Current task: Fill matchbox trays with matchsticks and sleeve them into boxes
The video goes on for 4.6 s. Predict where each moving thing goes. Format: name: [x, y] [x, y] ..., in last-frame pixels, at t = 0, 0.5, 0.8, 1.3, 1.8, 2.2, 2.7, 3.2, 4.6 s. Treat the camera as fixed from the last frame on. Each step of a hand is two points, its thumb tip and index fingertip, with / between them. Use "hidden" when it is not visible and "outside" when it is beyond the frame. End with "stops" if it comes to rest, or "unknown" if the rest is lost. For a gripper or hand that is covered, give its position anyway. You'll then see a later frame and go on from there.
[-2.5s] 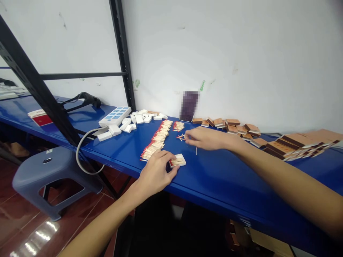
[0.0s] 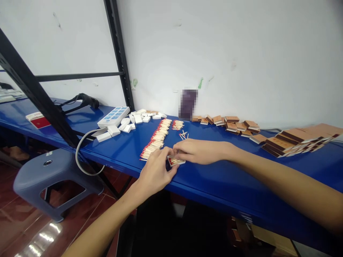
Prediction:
red-tipped matchstick: hidden hidden hidden [185, 135] [181, 149] hidden hidden hidden hidden
left hand: [176, 164]/[175, 159] [178, 164]/[179, 162] [178, 164]/[179, 162] [178, 164]/[180, 162] [177, 165]/[176, 151] [178, 165]/[176, 161] [178, 164]/[178, 163] [178, 165]/[177, 164] [178, 165]/[178, 156]
right hand: [177, 156]/[181, 160] [192, 135]/[185, 134] [190, 135]/[186, 136] [188, 137]/[188, 139] [183, 148]/[187, 151] [179, 155]/[182, 159] [191, 136]/[186, 135] [189, 137]/[190, 139] [185, 140]/[183, 140]

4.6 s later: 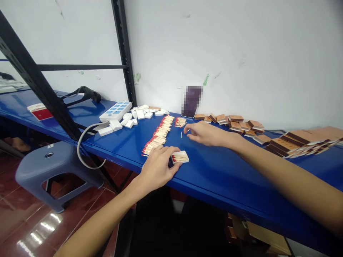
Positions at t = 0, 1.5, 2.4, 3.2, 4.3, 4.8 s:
red-tipped matchstick: [182, 135] [182, 152] hidden hidden hidden hidden
left hand: [180, 162]/[180, 153] [180, 162]/[181, 157] [181, 163]/[185, 155] [180, 163]/[181, 147] [180, 163]/[179, 151] [181, 163]/[184, 159]
right hand: [188, 137]/[185, 137] [183, 151]/[187, 154] [183, 127]/[183, 130] [185, 130]/[187, 132] [187, 153]/[187, 155] [187, 136]/[186, 136]

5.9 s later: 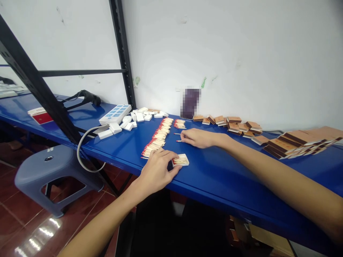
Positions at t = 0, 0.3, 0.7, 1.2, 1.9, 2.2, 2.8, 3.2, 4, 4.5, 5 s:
red-tipped matchstick: [180, 141] [180, 153] hidden hidden hidden hidden hidden hidden hidden hidden hidden
right hand: [181, 139]/[184, 142] [183, 152]/[188, 155] [181, 142]/[182, 144] [183, 131]/[183, 133] [183, 128]/[183, 130] [184, 129]/[183, 130] [181, 130]/[181, 130] [183, 133]/[184, 135] [180, 148]/[183, 152] [185, 131]/[184, 132] [185, 132]/[185, 134]

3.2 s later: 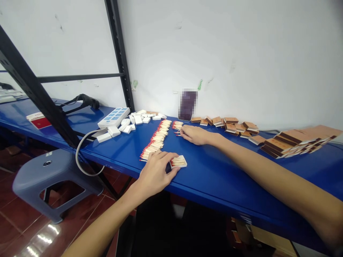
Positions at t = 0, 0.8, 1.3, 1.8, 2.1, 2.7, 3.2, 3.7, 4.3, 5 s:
red-tipped matchstick: hidden [179, 132] [178, 132] [179, 134] [179, 135] [175, 157] hidden hidden hidden hidden
right hand: [181, 135]/[182, 137] [178, 150]/[182, 154] [184, 133]/[182, 133] [183, 134]/[183, 135] [183, 135]/[183, 137] [179, 158]/[183, 160] [183, 131]/[180, 131] [180, 131]/[179, 131] [181, 133]/[182, 135] [179, 163]/[181, 164]

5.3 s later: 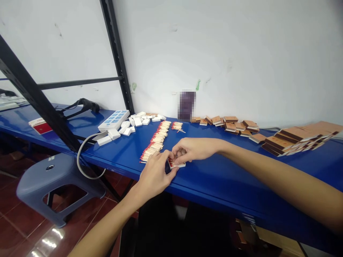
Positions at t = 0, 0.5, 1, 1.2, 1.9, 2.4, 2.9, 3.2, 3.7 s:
red-tipped matchstick: hidden [184, 155] [184, 135] [184, 135] [184, 135] [182, 135] [183, 138] [184, 141] [182, 146]
left hand: [176, 166]/[174, 162] [177, 166]/[177, 162] [176, 165]/[177, 162] [177, 166]/[177, 162] [177, 166]/[177, 163] [176, 165]/[176, 160] [175, 166]/[175, 155] [177, 166]/[180, 162] [177, 166]/[177, 161]
right hand: [175, 163]/[178, 163] [188, 155]/[190, 156] [187, 133]/[184, 133] [187, 133]/[182, 133] [184, 131]/[183, 133] [184, 134]/[186, 136] [182, 154]/[184, 156] [187, 140]/[185, 141] [186, 144]/[189, 147]

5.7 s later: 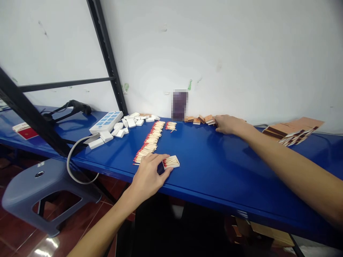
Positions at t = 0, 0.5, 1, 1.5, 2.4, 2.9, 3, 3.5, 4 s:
orange-brown matchbox sleeve: hidden [189, 142] [188, 157] [185, 161] [184, 161] [177, 162] [174, 162] [169, 162] [227, 126]
left hand: [171, 167]/[171, 157] [171, 166]/[173, 156] [171, 166]/[167, 167] [172, 168]/[172, 165] [171, 168]/[174, 160] [171, 170]/[174, 157] stops

